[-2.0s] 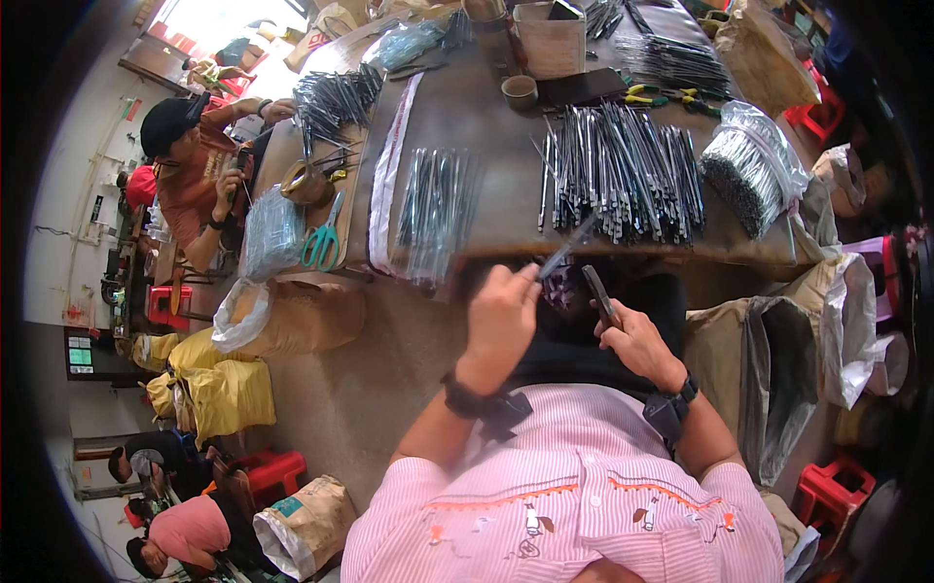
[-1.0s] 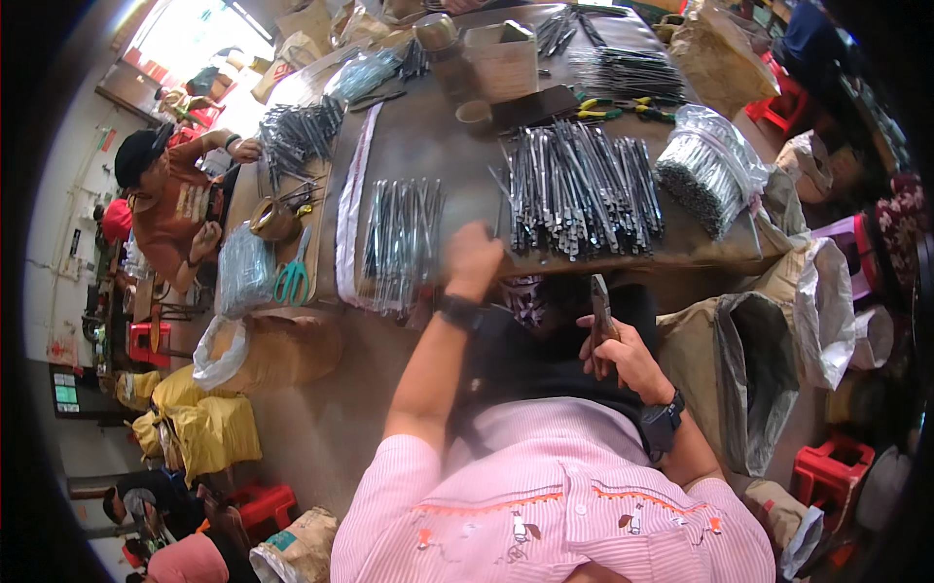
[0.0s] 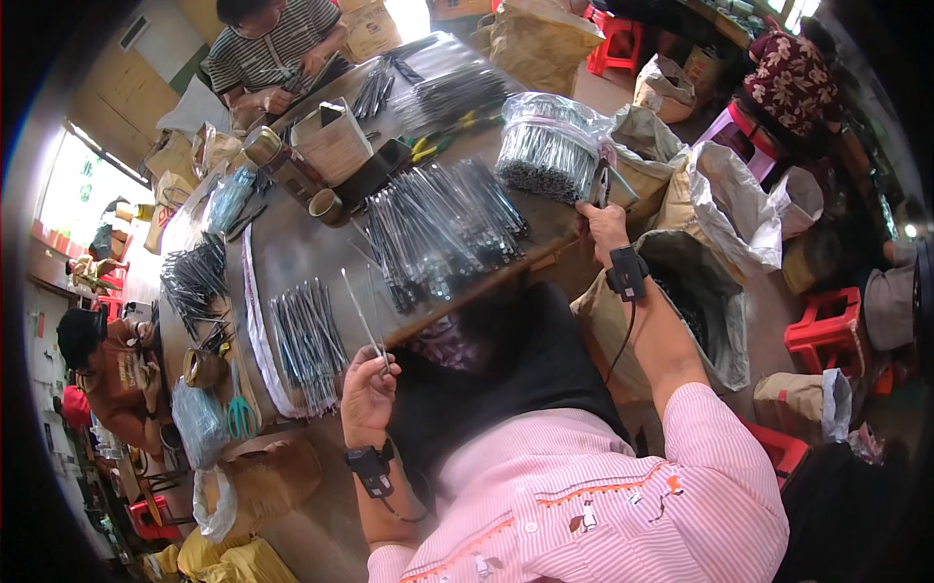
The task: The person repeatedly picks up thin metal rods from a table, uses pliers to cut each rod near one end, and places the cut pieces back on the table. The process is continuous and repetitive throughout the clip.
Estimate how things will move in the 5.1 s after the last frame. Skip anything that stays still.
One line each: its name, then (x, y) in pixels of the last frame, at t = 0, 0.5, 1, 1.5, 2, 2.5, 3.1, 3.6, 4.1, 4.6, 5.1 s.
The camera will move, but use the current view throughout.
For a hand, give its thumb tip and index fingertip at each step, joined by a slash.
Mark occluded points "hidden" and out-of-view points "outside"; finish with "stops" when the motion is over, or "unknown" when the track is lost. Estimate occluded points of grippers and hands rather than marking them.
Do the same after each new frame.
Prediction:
brown-handled pliers: (601, 195) (622, 208) (621, 194) (608, 177) (546, 273) (523, 302) (527, 289) (508, 306) (511, 310) (537, 316) (516, 335)
hinged metal rod: (365, 321) (354, 343) (362, 339) (377, 333) (397, 325) (421, 314) (421, 332) (453, 328) (438, 375) (498, 376) (515, 379)
thin metal wire: hidden (597, 187) (578, 214) (554, 248) (522, 292) (514, 300) (483, 327) (477, 353) (479, 352) (478, 334) (479, 325)
left hand: (378, 360)/(374, 350) (372, 380)/(367, 369) (380, 381)/(376, 372) (399, 378)/(396, 371) (452, 373)/(446, 363) (475, 363)/(467, 354) (468, 380)/(459, 363) (477, 380)/(473, 359) (469, 354)/(471, 359) (469, 353)/(470, 341) (466, 353)/(470, 333)
right hand: (579, 200)/(581, 207) (602, 206)/(599, 213) (601, 192)/(599, 200) (604, 172)/(599, 176) (526, 278)/(528, 275) (495, 324)/(498, 316) (496, 300)/(493, 285) (483, 321)/(480, 313) (482, 331)/(485, 328) (533, 294)/(513, 313) (534, 368)/(503, 336)

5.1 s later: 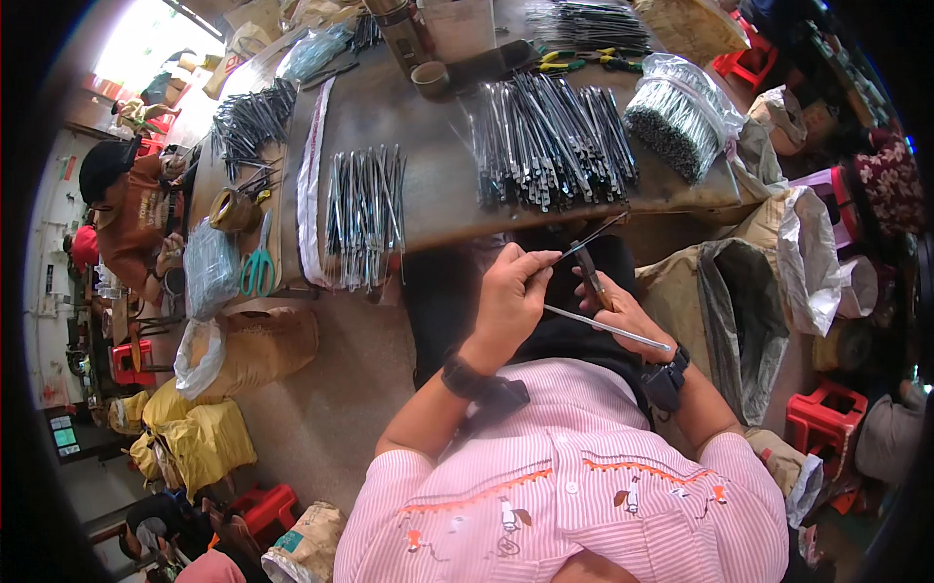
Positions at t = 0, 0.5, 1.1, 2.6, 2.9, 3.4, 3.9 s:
brown-handled pliers: (591, 277) (588, 275) (579, 271) (604, 256) (623, 252) (701, 228) (714, 202)
hinged metal rod: (584, 321) (582, 312) (562, 242) hidden hidden hidden hidden
thin metal wire: (569, 251) (567, 247) (551, 244) hidden hidden hidden hidden
hinged metal rod: hidden hidden hidden hidden (470, 160) (444, 196) (461, 203)
left hand: (544, 274)/(556, 255) (540, 270)/(551, 251) (529, 280)/(523, 259) (460, 182)/(458, 178) (455, 185)/(457, 184) (436, 245)/(448, 230) (448, 252)/(456, 237)
right hand: (597, 318)/(577, 273) (603, 303)/(583, 261) (590, 295)/(575, 271) (606, 295)/(587, 259) (622, 284)/(606, 251) (705, 230)/(695, 215) (696, 189)/(700, 190)

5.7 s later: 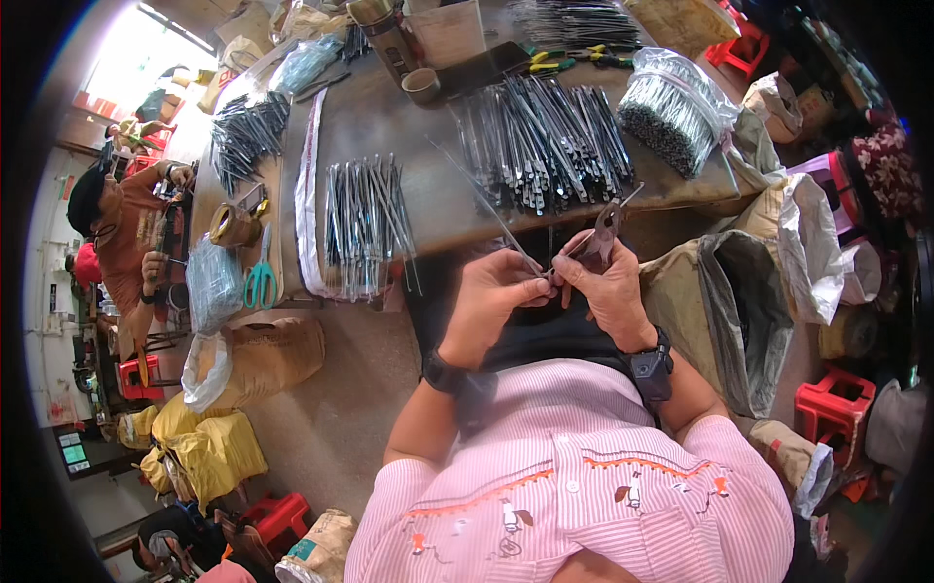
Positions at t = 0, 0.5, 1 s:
hinged metal rod: (501, 223) (534, 243) (530, 256)
thin metal wire: (595, 230) (568, 261) (553, 273)
left hand: (542, 284)/(538, 269) (550, 311)/(553, 287) (528, 266)/(541, 274)
right hand: (562, 260)/(566, 248) (579, 243)/(576, 230) (563, 253)/(561, 239)

